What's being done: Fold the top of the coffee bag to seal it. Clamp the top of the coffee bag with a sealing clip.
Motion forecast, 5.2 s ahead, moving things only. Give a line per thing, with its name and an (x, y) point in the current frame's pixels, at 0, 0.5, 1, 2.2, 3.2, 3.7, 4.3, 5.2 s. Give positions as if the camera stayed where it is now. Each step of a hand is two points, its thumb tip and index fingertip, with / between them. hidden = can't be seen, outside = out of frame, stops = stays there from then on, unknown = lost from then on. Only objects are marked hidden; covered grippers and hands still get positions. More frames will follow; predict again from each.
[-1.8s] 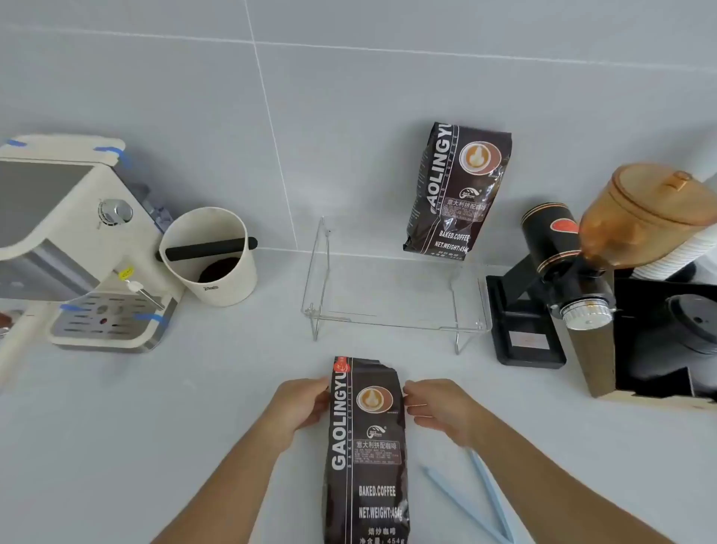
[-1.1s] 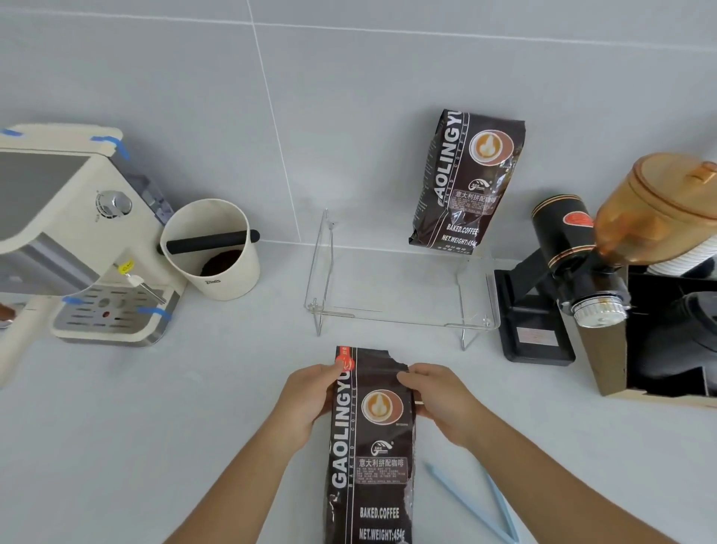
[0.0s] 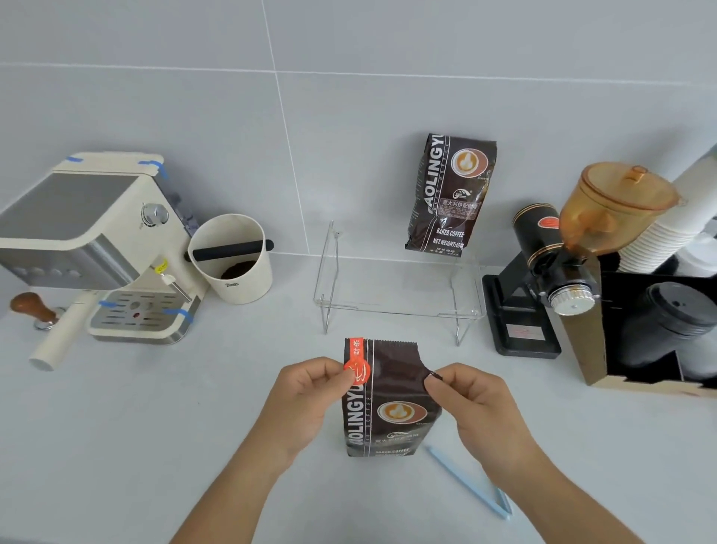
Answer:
dark brown coffee bag: (388, 399) (383, 397) (381, 399) (383, 415) (386, 434) (385, 432) (384, 422) (383, 417)
light blue sealing clip: (473, 485) (473, 485) (473, 485) (473, 485) (473, 485) (473, 485) (474, 467) (483, 369)
left hand: (358, 372)/(360, 389) (352, 349)/(350, 328) (358, 365)/(359, 330) (359, 399)/(368, 373) (354, 409)/(366, 400) (347, 407)/(357, 402) (348, 399)/(351, 390) (346, 389)/(354, 383)
right hand: (426, 381)/(424, 396) (414, 356)/(420, 339) (403, 368)/(390, 349) (394, 372)/(390, 380) (407, 405)/(396, 403) (432, 404)/(422, 397) (501, 484)/(509, 496) (520, 378)/(513, 377)

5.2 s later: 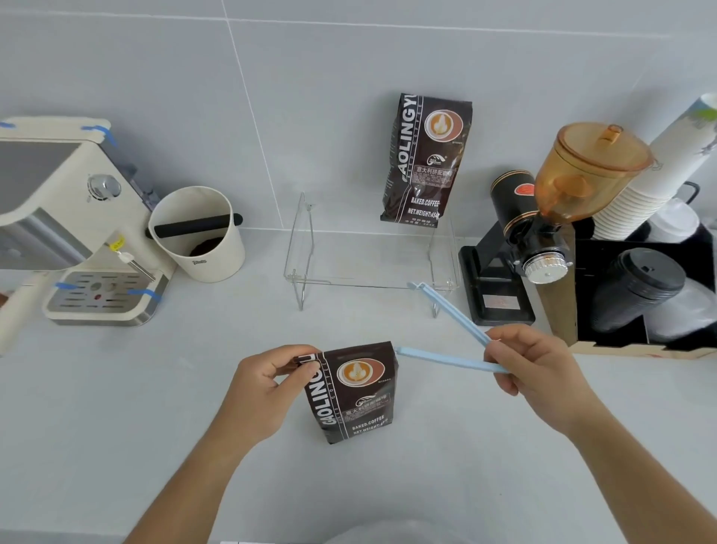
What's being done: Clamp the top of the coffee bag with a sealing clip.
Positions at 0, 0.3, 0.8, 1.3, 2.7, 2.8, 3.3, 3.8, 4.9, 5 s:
dark brown coffee bag: (353, 390) (351, 389) (352, 390) (352, 392) (349, 400) (348, 400) (347, 405) (347, 408) (344, 415) (345, 415)
light blue sealing clip: (454, 339) (392, 342) (355, 353) (357, 364) (346, 361) (344, 362) (344, 370) (342, 375) stops
left hand: (315, 365)/(322, 358) (307, 362)/(324, 347) (306, 363)/(311, 351) (304, 364)/(310, 357) (303, 372)/(305, 347) (302, 370)/(304, 350) (303, 373)/(308, 363) (300, 380)/(307, 371) (294, 393)/(278, 397) (296, 391)/(271, 399)
right hand: (491, 347)/(483, 345) (429, 334)/(428, 338) (389, 328)/(383, 342) (394, 370)/(377, 351) (386, 366)/(372, 356) (385, 366)/(373, 357) (383, 372)/(375, 367) (384, 374)/(382, 370) (379, 382)/(375, 372) (381, 380)/(376, 369)

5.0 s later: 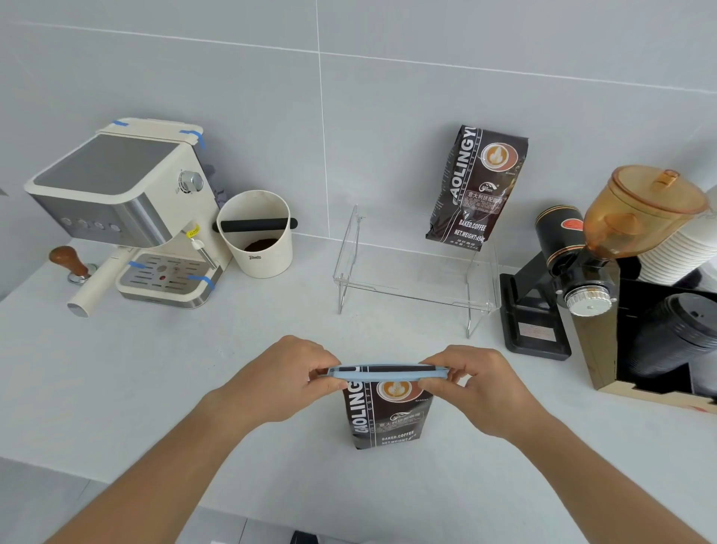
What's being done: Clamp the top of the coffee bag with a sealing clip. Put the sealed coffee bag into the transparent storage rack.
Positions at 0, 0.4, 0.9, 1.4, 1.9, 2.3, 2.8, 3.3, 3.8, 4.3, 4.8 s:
dark brown coffee bag: (387, 408) (386, 408) (387, 408) (383, 408) (384, 408) (386, 405) (386, 405) (385, 407) (396, 342) (412, 214) (407, 157)
light blue sealing clip: (388, 374) (386, 371) (386, 372) (379, 374) (383, 373) (383, 370) (381, 369) (381, 371) (393, 297) (415, 152) (409, 98)
left hand: (347, 377)/(319, 384) (344, 375)/(324, 382) (347, 375)/(333, 379) (339, 385)/(337, 382) (335, 376)/(323, 381) (339, 373)/(331, 380) (365, 414)/(361, 378) (372, 436)/(361, 389) (376, 370)/(368, 327) (386, 247)/(370, 196) (386, 177)/(374, 140)
right hand: (423, 381)/(419, 370) (420, 380)/(418, 367) (422, 380)/(419, 374) (415, 381)/(409, 367) (414, 380)/(413, 371) (417, 381)/(411, 369) (410, 415)/(404, 366) (411, 424)/(407, 379) (425, 362)/(427, 316) (436, 244)/(453, 197) (426, 177)/(431, 149)

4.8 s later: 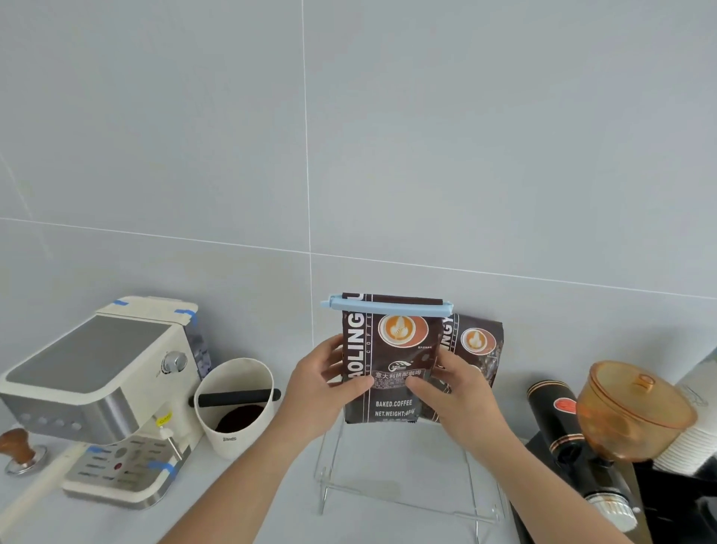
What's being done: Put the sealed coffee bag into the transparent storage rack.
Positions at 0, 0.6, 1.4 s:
left hand: (369, 382)/(357, 340) (366, 373)/(363, 351) (370, 360)/(367, 346)
right hand: (408, 380)/(411, 350) (395, 373)/(396, 349) (393, 367)/(393, 345)

